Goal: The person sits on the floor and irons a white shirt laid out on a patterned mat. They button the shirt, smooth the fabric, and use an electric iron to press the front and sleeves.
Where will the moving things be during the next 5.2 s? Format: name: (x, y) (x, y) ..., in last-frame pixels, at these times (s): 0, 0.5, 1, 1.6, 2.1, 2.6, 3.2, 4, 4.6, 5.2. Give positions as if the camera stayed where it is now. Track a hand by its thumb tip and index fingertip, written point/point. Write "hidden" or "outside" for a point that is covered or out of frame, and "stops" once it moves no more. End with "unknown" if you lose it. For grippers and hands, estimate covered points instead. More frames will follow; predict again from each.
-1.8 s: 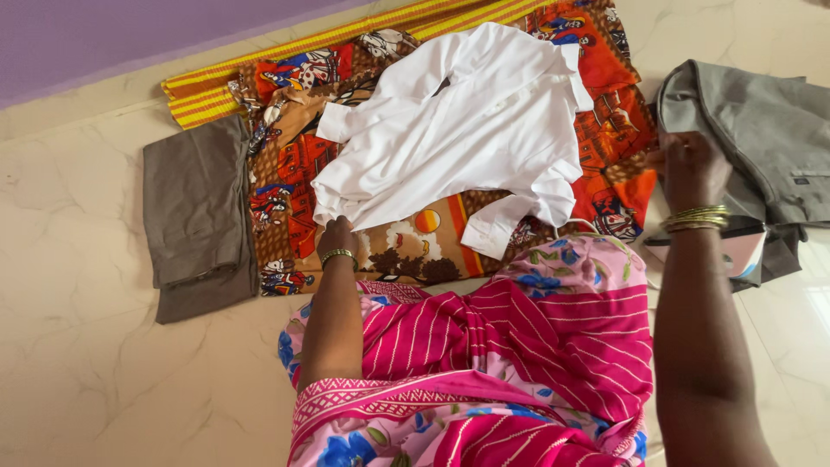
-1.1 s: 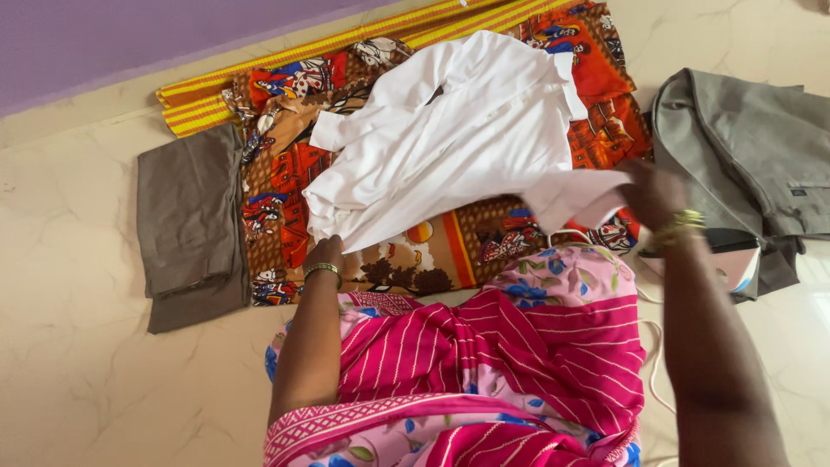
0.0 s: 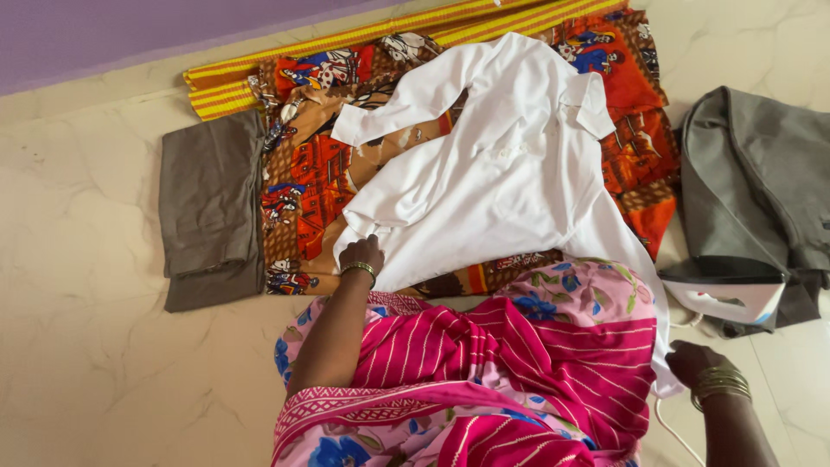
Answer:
white button-up shirt: (499, 175) (487, 167) (432, 166) (435, 165) (432, 163) (430, 162) (442, 170) (448, 159) (447, 164) (462, 167)
left hand: (385, 250)/(374, 243) (382, 222)/(376, 207) (247, 121)/(231, 104) (329, 185)/(334, 187) (313, 231)/(312, 238) (294, 230)/(293, 238) (354, 253)/(343, 257) (367, 277)/(353, 279) (368, 276)/(355, 278) (373, 278)/(358, 279)
right hand: (669, 344)/(669, 338) (488, 193)/(486, 180) (472, 192)/(467, 188) (469, 187)/(464, 183) (466, 182)/(463, 178) (464, 179)/(461, 175) (573, 165)/(575, 159) (598, 177)/(612, 175) (544, 187)/(552, 173) (462, 296)/(469, 290)

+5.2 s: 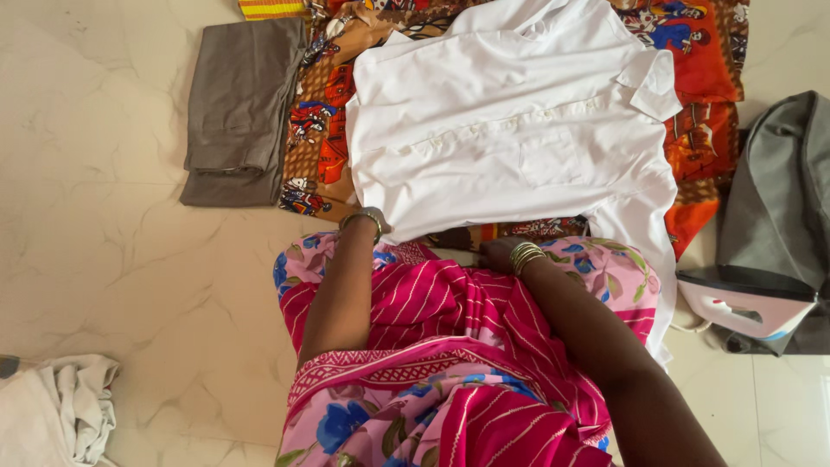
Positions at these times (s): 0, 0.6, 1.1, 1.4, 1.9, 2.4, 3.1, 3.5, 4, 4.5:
white button-up shirt: (512, 127) (530, 123) (530, 123) (521, 127) (509, 121) (496, 120) (510, 109) (510, 109) (501, 115) (493, 121)
left hand: (392, 223)/(376, 221) (438, 235)/(435, 236) (431, 255)/(417, 247) (414, 244)/(405, 231) (408, 252)/(403, 252) (347, 105)/(339, 102) (423, 143)/(434, 133) (401, 107)/(394, 90) (312, 28)/(294, 17) (320, 90)/(312, 91)
right hand: (477, 262)/(485, 257) (483, 249)/(502, 247) (480, 266)/(493, 265) (477, 252)/(486, 249) (474, 217)/(482, 219) (453, 200)/(452, 199) (451, 199)/(450, 195) (449, 200)/(448, 196) (446, 201)/(445, 197) (442, 202)/(441, 199)

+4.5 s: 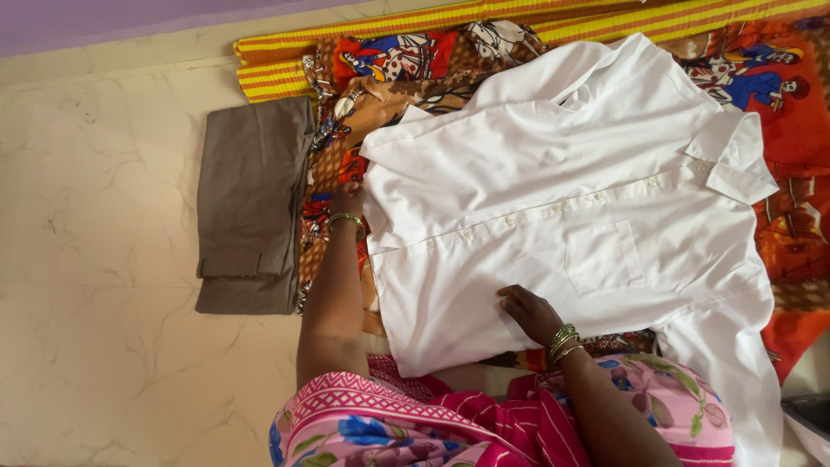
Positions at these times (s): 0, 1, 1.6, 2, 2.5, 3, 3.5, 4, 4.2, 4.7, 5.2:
white button-up shirt: (555, 210) (560, 210) (559, 210) (553, 216) (554, 217) (555, 210) (550, 208) (570, 210) (572, 203) (574, 202) (585, 204)
left hand: (365, 185)/(357, 186) (330, 165)/(315, 152) (383, 218)/(383, 219) (368, 231)/(353, 223) (404, 280)/(393, 266) (386, 266)/(377, 258) (382, 260)/(375, 263) (426, 289)/(404, 297) (456, 330)/(436, 314) (454, 329)/(439, 315) (453, 316)/(442, 296)
right hand: (504, 302)/(503, 294) (511, 307)/(509, 299) (510, 302)/(508, 294) (508, 303)/(506, 295) (508, 299)/(509, 290) (512, 303)/(514, 291) (517, 308)/(518, 297) (537, 319)/(544, 315) (539, 346)/(539, 338) (622, 289)/(619, 280) (702, 288)/(713, 283)

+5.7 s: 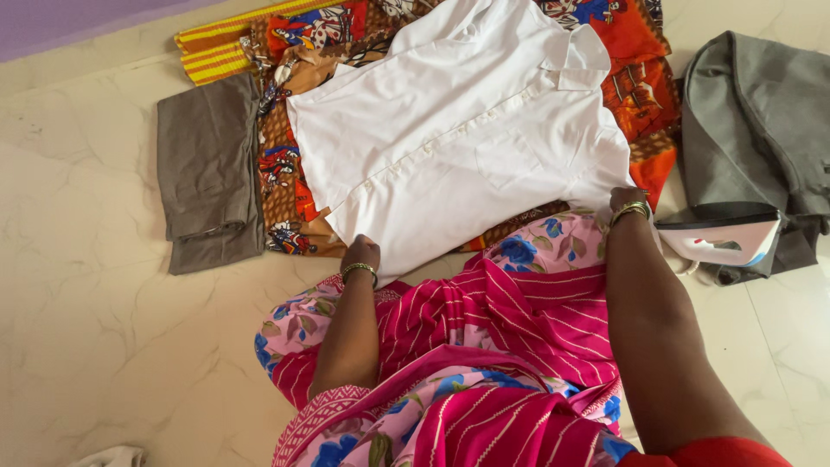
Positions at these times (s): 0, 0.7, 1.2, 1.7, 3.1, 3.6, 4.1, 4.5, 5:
white and blue electric iron: (721, 236) (721, 236) (721, 236) (702, 245) (467, 237) (387, 226) (383, 229) (399, 217) (440, 189)
left hand: (372, 246)/(365, 244) (341, 230)/(336, 230) (330, 231)/(323, 226) (306, 205)/(295, 200) (355, 226)/(348, 230) (364, 228)/(356, 214) (388, 249)/(364, 207) (390, 257)/(359, 210) (385, 257)/(355, 213)
right hand: (607, 142)/(619, 134) (693, 291)/(701, 279) (745, 281)/(757, 274) (700, 250)/(709, 244) (492, 232)/(504, 215) (392, 229)/(403, 206) (402, 260)/(387, 210) (412, 250)/(407, 197) (442, 221)/(454, 168)

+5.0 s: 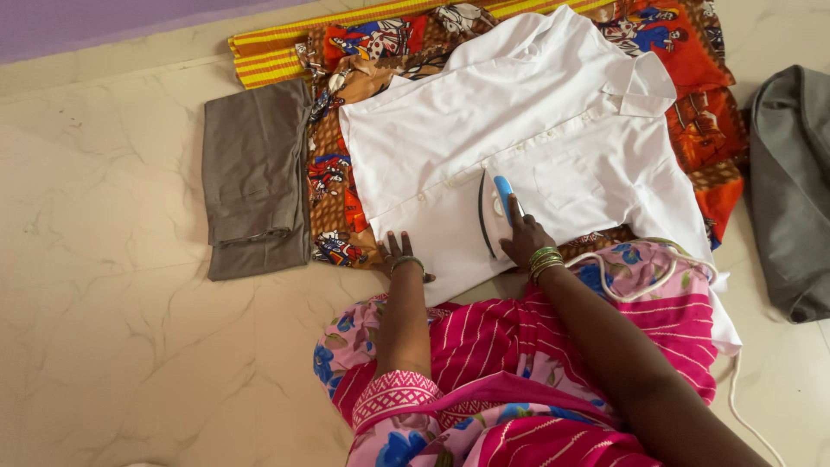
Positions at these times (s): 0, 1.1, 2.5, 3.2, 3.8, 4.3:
white button-up shirt: (512, 150) (505, 152) (499, 155) stops
white and blue electric iron: (503, 213) (567, 185) (614, 168) stops
left hand: (433, 279)/(404, 233) (435, 252)/(417, 223) (450, 240)/(437, 212) stops
right hand: (501, 245)/(516, 192) (565, 211)/(584, 160) (645, 177)/(664, 173) (673, 175)/(681, 181) (633, 127)/(643, 103) (647, 111)/(647, 104)

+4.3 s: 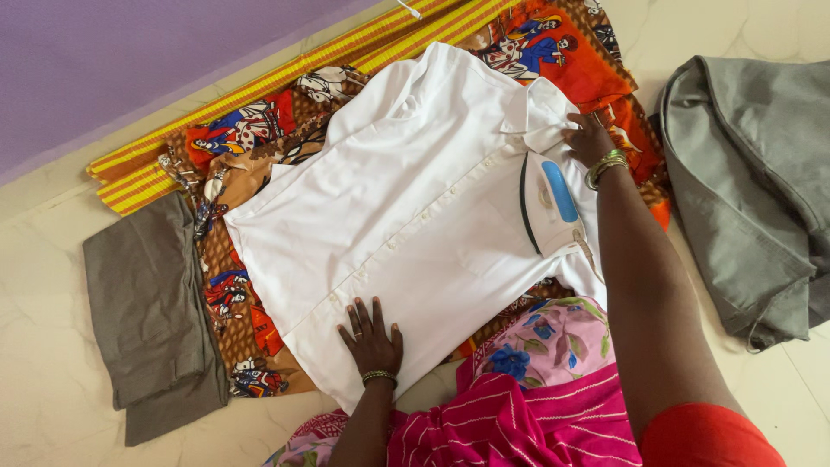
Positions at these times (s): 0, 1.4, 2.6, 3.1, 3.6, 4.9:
white and blue electric iron: (552, 202) (562, 204) (621, 193) (536, 217) (532, 225) (540, 192)
left hand: (394, 326)/(374, 298) (398, 321)/(377, 293) (400, 324)/(379, 296) (395, 327)/(371, 304) (379, 338)/(351, 320) (376, 330)/(350, 312)
right hand: (575, 129)/(573, 119) (563, 227)/(592, 179) (620, 210)/(659, 174) (549, 241)/(565, 200) (539, 248)/(546, 205) (550, 197)/(566, 164)

